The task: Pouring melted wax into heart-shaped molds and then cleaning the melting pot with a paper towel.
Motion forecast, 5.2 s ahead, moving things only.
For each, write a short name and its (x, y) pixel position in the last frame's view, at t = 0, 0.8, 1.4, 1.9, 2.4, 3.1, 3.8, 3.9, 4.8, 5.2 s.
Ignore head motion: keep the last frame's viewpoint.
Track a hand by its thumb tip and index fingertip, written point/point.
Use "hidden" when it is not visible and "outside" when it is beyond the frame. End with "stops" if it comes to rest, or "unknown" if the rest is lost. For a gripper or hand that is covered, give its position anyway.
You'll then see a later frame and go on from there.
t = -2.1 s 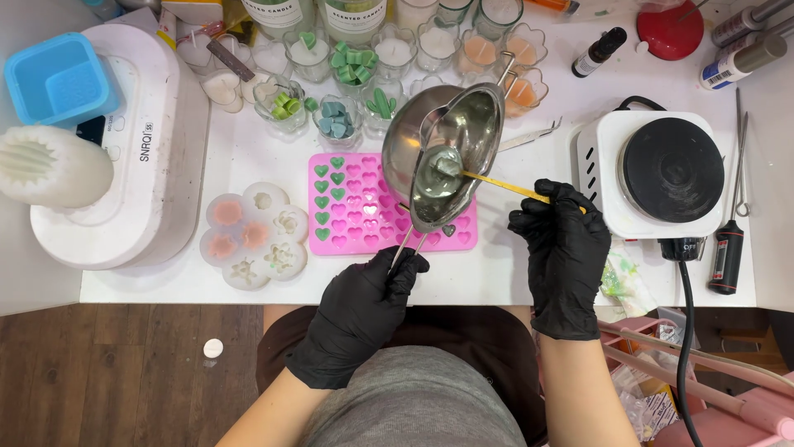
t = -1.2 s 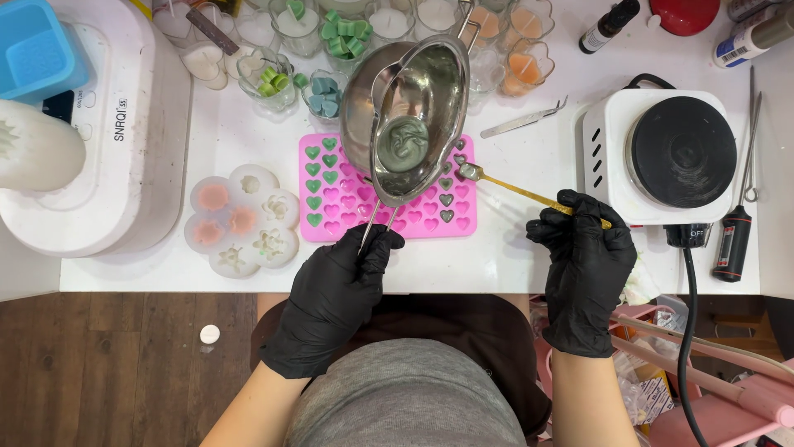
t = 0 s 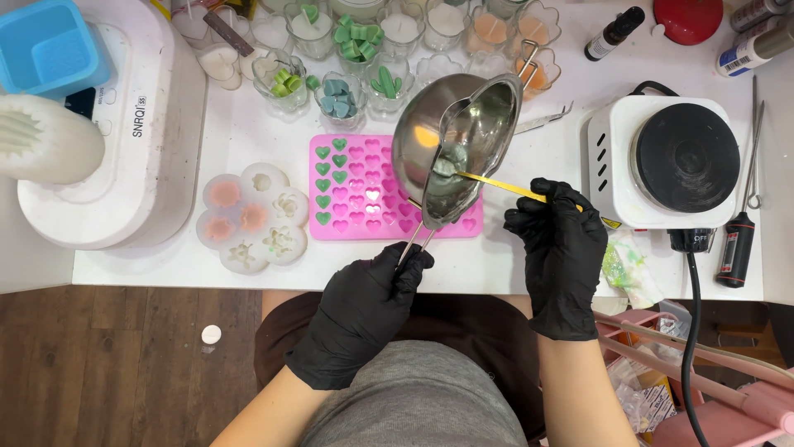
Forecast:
steel melting pot: (455, 143) (415, 132) (414, 131) (432, 142) (454, 151) (421, 140) (417, 140) (418, 141) (449, 158) (426, 149)
long gold spoon: (510, 187) (536, 209) (543, 217) (529, 189) (514, 195) (537, 226) (540, 233) (538, 230) (520, 207) (539, 231)
left hand: (416, 270)/(422, 259) (388, 259)/(398, 247) (385, 261)/(397, 246) (398, 268)/(406, 256) (412, 279)/(417, 266) (389, 270)/(399, 255) (389, 268)/(397, 257) (389, 268)/(397, 257) (408, 287)/(413, 274) (393, 274)/(401, 263)
right hand: (564, 197)/(551, 187) (591, 224)/(578, 213) (583, 236)/(588, 221) (585, 207)/(575, 196) (570, 205)/(558, 196) (594, 242)/(581, 232) (586, 250)/(587, 238) (590, 245)/(585, 234) (580, 223)/(570, 210) (597, 248)/(589, 237)

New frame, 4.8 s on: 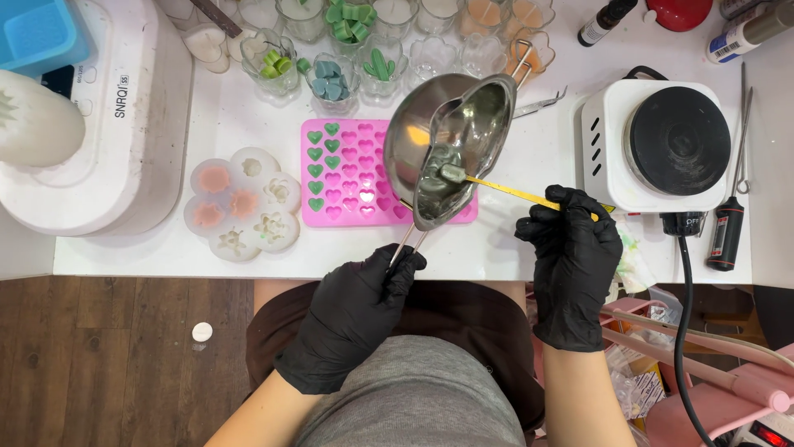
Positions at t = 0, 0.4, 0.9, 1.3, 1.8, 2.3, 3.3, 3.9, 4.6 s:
steel melting pot: (449, 143) (426, 134) (420, 130) (420, 131) (455, 160) (447, 160) (424, 139) (457, 161) (421, 134)
long gold spoon: (519, 194) (536, 217) (537, 231) (540, 235) (526, 202) (526, 208) (539, 231) (519, 202) (538, 211)
left hand: (409, 273)/(413, 260) (394, 260)/(401, 250) (390, 259)/(397, 248) (389, 260)/(398, 249) (411, 284)/(415, 272) (406, 282)/(410, 270) (393, 265)/(398, 254) (411, 284)/(417, 271) (391, 262)/(397, 249)
right hand: (578, 208)/(568, 195) (594, 233)/(586, 222) (590, 247)/(584, 235) (587, 250)/(586, 239) (577, 218)/(571, 205) (585, 221)/(570, 210) (587, 247)/(585, 235) (570, 215)/(563, 203) (596, 226)/(584, 215)

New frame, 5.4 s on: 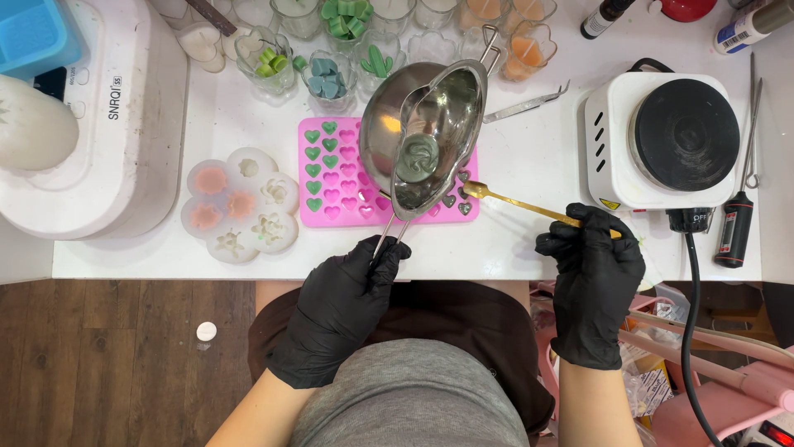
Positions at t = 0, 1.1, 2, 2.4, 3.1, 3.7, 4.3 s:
steel melting pot: (424, 134) (429, 136) (419, 130) (447, 148) (411, 123) (410, 122) (435, 135)
long gold spoon: (542, 211) (533, 193) (543, 203) (517, 190) (534, 183) (539, 183) (514, 176)
left hand: (392, 261)/(400, 248) (396, 265)/(402, 251) (389, 261)/(398, 246) (407, 276)/(412, 259) (384, 257)/(395, 238) (382, 256)/(392, 237) (398, 263)/(405, 247)
right hand: (596, 223)/(587, 215) (590, 203)/(573, 192) (595, 217)/(593, 206) (566, 205)/(564, 189) (591, 196)/(581, 186) (586, 199)/(589, 187) (566, 190)/(562, 176)

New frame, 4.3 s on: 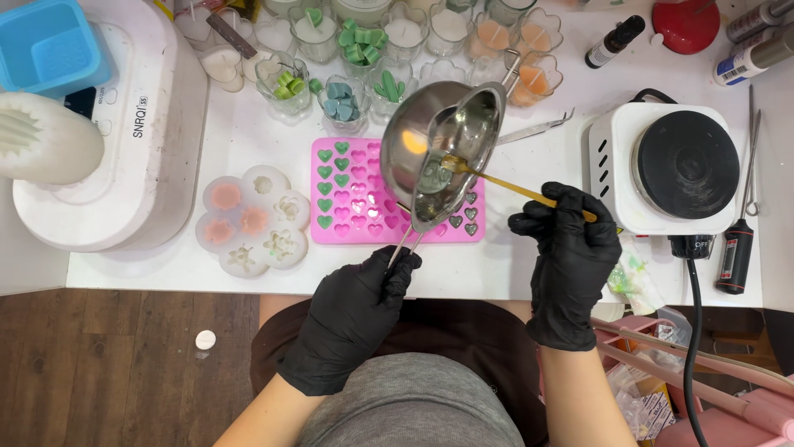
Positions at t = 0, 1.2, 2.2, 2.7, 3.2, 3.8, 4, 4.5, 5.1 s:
steel melting pot: (443, 149) (415, 127) (453, 149) (421, 128) (408, 120) (413, 125) (425, 133) (432, 136) (403, 122)
long gold spoon: (519, 190) (545, 188) (513, 189) (540, 175) (545, 171) (547, 167) (520, 170) (516, 175) (544, 171)
left hand: (403, 273)/(411, 257) (389, 254)/(399, 241) (411, 271)/(418, 255) (399, 258)/(404, 242) (388, 254)/(397, 238) (392, 254)/(399, 239) (397, 262)/(404, 244) (400, 264)/(406, 246) (383, 254)/(390, 239)
right hand: (570, 205)/(565, 192) (597, 202)/(595, 192) (564, 200)/(558, 190) (598, 185)/(583, 176) (596, 185)/(594, 174) (604, 187)/(595, 177) (574, 186)/(570, 174) (576, 187)/(564, 177) (599, 184)/(592, 176)

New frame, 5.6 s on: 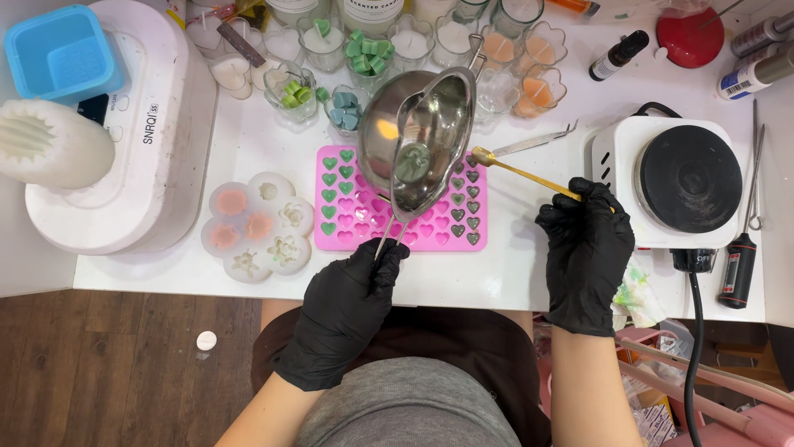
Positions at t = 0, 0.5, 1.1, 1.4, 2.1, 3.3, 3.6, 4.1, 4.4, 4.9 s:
steel melting pot: (417, 139) (446, 154) (405, 132) (407, 133) (442, 150) (421, 139) (422, 141) (457, 161) (445, 156) (418, 140)
long gold spoon: (542, 181) (504, 191) (540, 193) (544, 193) (518, 187) (543, 207) (541, 203) (516, 198) (526, 202) (549, 218)
left hand: (393, 265)/(400, 247) (409, 276)/(416, 258) (387, 260)/(393, 247) (387, 259)/(394, 246) (408, 271)/(413, 255) (394, 266)/(401, 249) (396, 265)/(403, 250) (415, 284)/(420, 265) (409, 279)/(414, 261) (391, 266)/(396, 250)
right hand: (594, 197)/(582, 186) (557, 200)/(548, 190) (596, 206)/(589, 197) (597, 206)/(591, 197) (568, 199)/(563, 190) (596, 218)/(587, 210) (594, 215)/(583, 207) (569, 206)/(560, 197) (584, 213)/(569, 203) (604, 233)/(593, 223)

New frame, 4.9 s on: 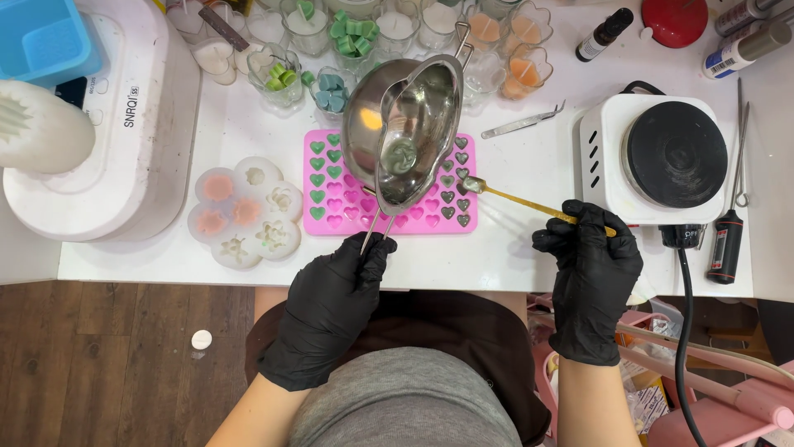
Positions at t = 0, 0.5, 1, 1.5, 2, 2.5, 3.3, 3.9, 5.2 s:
steel melting pot: (403, 129) (410, 133) (436, 149) (424, 144) (447, 154) (408, 133) (419, 143) (447, 160) (450, 162)
long gold spoon: (538, 206) (539, 205) (503, 190) (525, 200) (507, 199) (535, 214) (532, 206) (505, 205) (530, 193)
left hand: (380, 258)/(385, 242) (383, 262)/(389, 244) (399, 276)/(405, 257) (392, 269)/(398, 253) (406, 279)/(410, 261) (382, 261)/(388, 243) (387, 267)/(393, 250) (406, 284)/(405, 263) (408, 283)/(408, 264)
right hand: (593, 219)/(583, 209) (589, 219)/(584, 207) (553, 202)/(547, 190) (581, 212)/(568, 200) (562, 207)/(551, 197) (593, 226)/(581, 217) (587, 221)/(575, 209) (559, 213)/(545, 203) (580, 215)/(577, 202)

